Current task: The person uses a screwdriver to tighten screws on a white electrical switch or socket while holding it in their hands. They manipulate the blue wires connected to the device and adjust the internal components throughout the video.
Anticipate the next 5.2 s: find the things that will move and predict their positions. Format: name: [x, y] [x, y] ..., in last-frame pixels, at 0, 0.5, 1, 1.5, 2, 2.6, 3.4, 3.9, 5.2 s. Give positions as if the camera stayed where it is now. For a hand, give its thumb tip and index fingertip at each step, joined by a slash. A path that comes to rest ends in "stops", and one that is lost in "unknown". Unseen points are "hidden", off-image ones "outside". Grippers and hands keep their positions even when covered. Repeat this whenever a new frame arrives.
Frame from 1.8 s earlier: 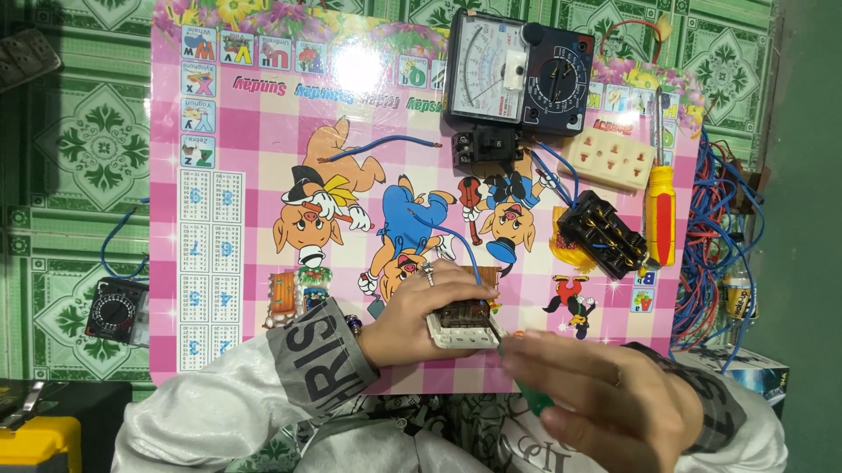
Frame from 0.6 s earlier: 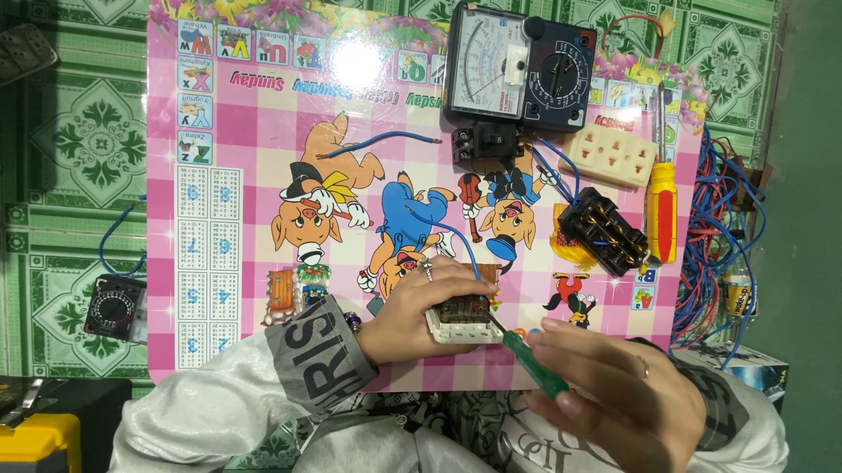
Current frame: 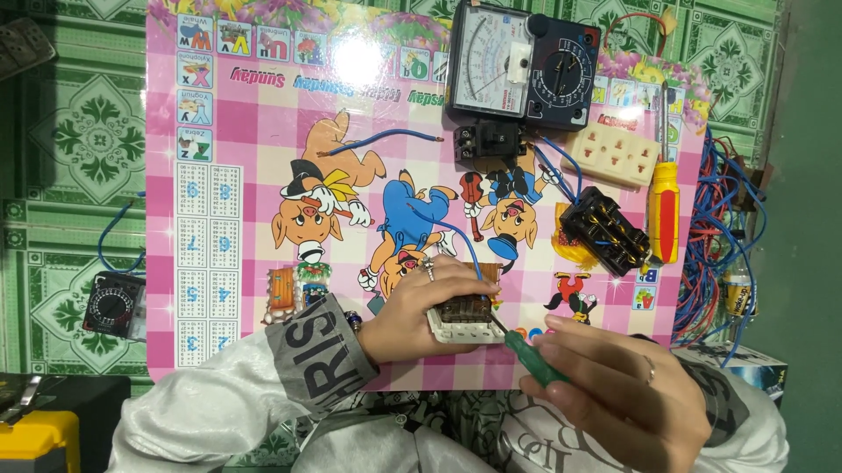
green-handled screwdriver: [529, 357] [523, 367] [530, 363] [524, 357] [529, 366] [526, 370] [519, 390] [515, 385] [529, 378]
right hand: [529, 387]/[558, 387] [581, 450]/[554, 411] [511, 392]/[571, 384] [554, 409]/[557, 392] [517, 403]/[562, 405] [520, 429]/[546, 410] [537, 471]/[515, 424] [504, 442]/[522, 418] [514, 443]/[546, 409]

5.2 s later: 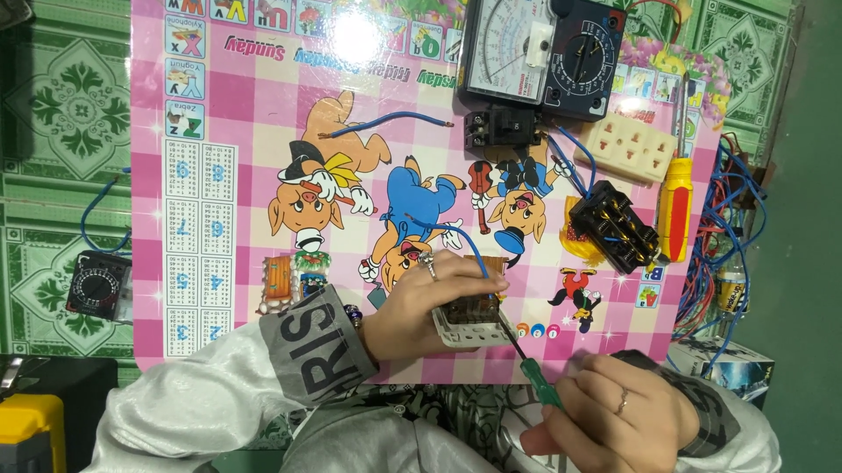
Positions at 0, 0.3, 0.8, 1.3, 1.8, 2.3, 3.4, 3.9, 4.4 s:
green-handled screwdriver: [537, 378] [536, 382] [539, 378] [540, 380] [546, 368] [535, 371] [554, 367] [552, 369] [540, 376]
short blue wire: [460, 233] [462, 238] [464, 260] [466, 266] [467, 278] [458, 270] [462, 283] [459, 278] [455, 273]
left hand: [492, 338]/[501, 285] [491, 341]/[499, 272] [491, 335]/[502, 280] [491, 329]/[502, 288] [491, 327]/[503, 298] [485, 311]/[497, 280] [486, 317]/[500, 292] [485, 321]/[497, 289] [482, 314]/[496, 288]
right hand: [520, 444]/[554, 411] [517, 446]/[556, 411] [518, 439]/[558, 407] [541, 424]/[567, 390] [554, 428]/[548, 397] [540, 427]/[548, 408] [541, 391]/[580, 380] [523, 408]/[585, 375] [539, 401]/[552, 381]

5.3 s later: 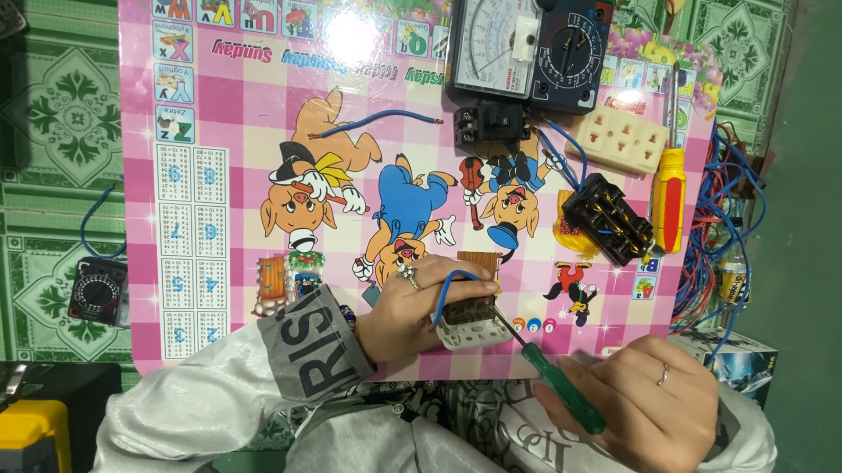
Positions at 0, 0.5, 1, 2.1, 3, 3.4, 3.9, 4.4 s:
white electrical socket: [471, 318] [471, 318] [468, 316] [461, 293] [467, 296] [456, 281] [463, 295] [463, 275]
green-handled screwdriver: [543, 365] [538, 370] [551, 366] [685, 381] [736, 307] [721, 296] [718, 276] [692, 247]
short blue wire: [453, 275] [452, 274] [447, 265] [425, 257] [464, 327] [438, 213] [438, 250] [454, 292]
left hand: [480, 318]/[490, 286] [480, 315]/[490, 287] [475, 309]/[490, 281] [475, 306]/[476, 279] [477, 299]/[472, 289] [474, 307]/[463, 261] [477, 299]/[472, 283] [474, 278]/[485, 266]
right hand: [536, 387]/[565, 369] [540, 429]/[539, 390] [557, 395]/[552, 372] [683, 388]/[655, 359] [782, 311]/[725, 301] [781, 295]/[722, 284] [781, 284]/[710, 256] [657, 232]/[659, 225]

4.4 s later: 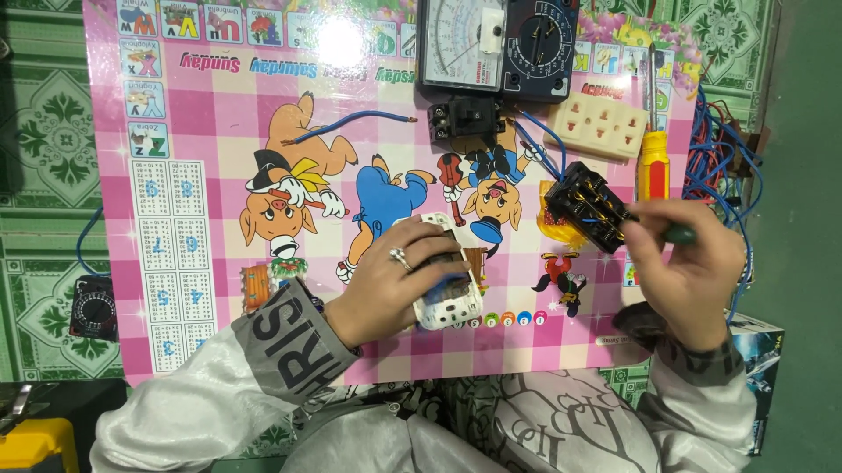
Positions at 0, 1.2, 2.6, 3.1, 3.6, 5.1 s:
white electrical socket: [442, 273] [429, 254] [402, 219] stops
green-handled screwdriver: [671, 231] [610, 117] [507, 292] stops
short blue wire: [432, 290] [423, 298] [398, 274] stops
short blue wire: [353, 117] [353, 117] [353, 117] [353, 117] [353, 117] [359, 220]
left hand: [454, 275]/[463, 263] [435, 255]/[445, 252] [161, 325]/[211, 272] unknown
right hand: [636, 218]/[638, 210] [557, 114]/[569, 112] [470, 295]/[470, 293] [471, 296]/[469, 293] [462, 300]/[467, 293] [467, 296]/[473, 297]

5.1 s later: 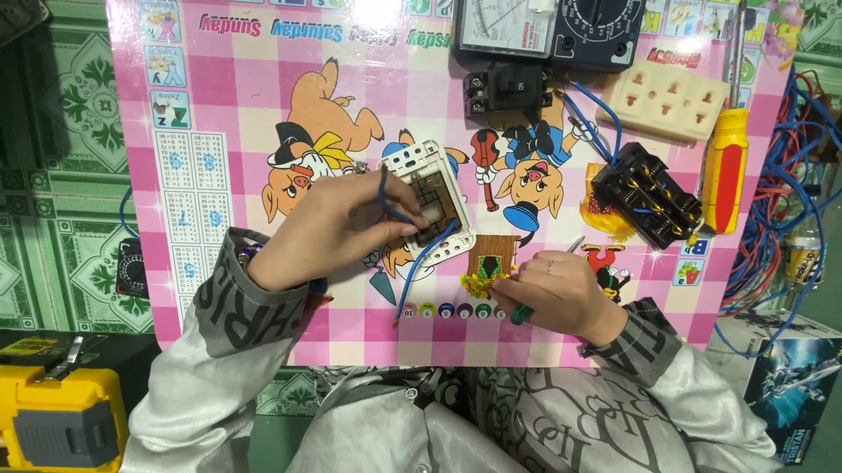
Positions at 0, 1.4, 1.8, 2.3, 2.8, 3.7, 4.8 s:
white electrical socket: [429, 202] [429, 202] [429, 202] [436, 197] [440, 197] [434, 212] [439, 218]
short blue wire: [384, 200] [413, 295] [422, 274] [368, 237] [395, 245] [431, 198] [468, 210]
left hand: [417, 234]/[422, 211] [439, 247]/[419, 252] [430, 239]/[427, 240] [428, 257]/[439, 207] [432, 246]/[423, 231] [454, 236]/[446, 197] [424, 242]/[456, 224]

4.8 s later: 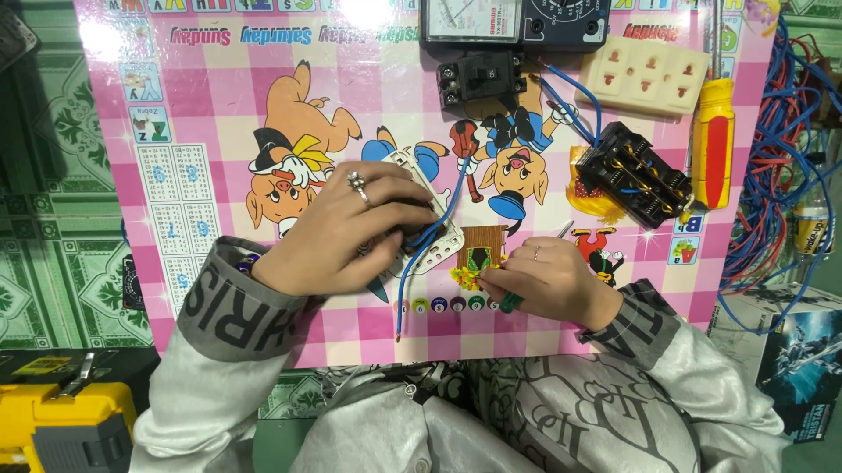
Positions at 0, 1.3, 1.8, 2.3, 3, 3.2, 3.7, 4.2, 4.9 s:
white electrical socket: [414, 213] [427, 202] [474, 280] [472, 282] [456, 284] [451, 288] [462, 295] [472, 294] [475, 284]
green-handled screwdriver: [528, 281] [528, 280] [576, 324] [548, 332] [497, 308] [488, 308] [467, 271] [481, 273] [575, 310]
short blue wire: [404, 279] [429, 277] [412, 282] [418, 238] [420, 240] [417, 240] [409, 241] [416, 243] [417, 241]
short blue wire: [453, 204] [461, 165] [465, 219] [468, 215] [468, 216] [470, 219] [470, 198] [470, 205] [465, 220]
left hand: [403, 239]/[435, 218] [437, 235]/[468, 204] [459, 317]/[479, 235] [448, 321]/[481, 245] [444, 317]/[482, 243] [445, 318]/[484, 241] [445, 314]/[474, 263] [445, 313]/[478, 254] [449, 310]/[488, 241]
right hand: [484, 281]/[485, 278] [483, 280]/[488, 274] [521, 316]/[524, 309] [497, 318]/[492, 303] [494, 273]/[498, 298] [510, 283]/[503, 290] [468, 286]/[488, 285] [482, 285]/[465, 289] [571, 338]/[548, 297]

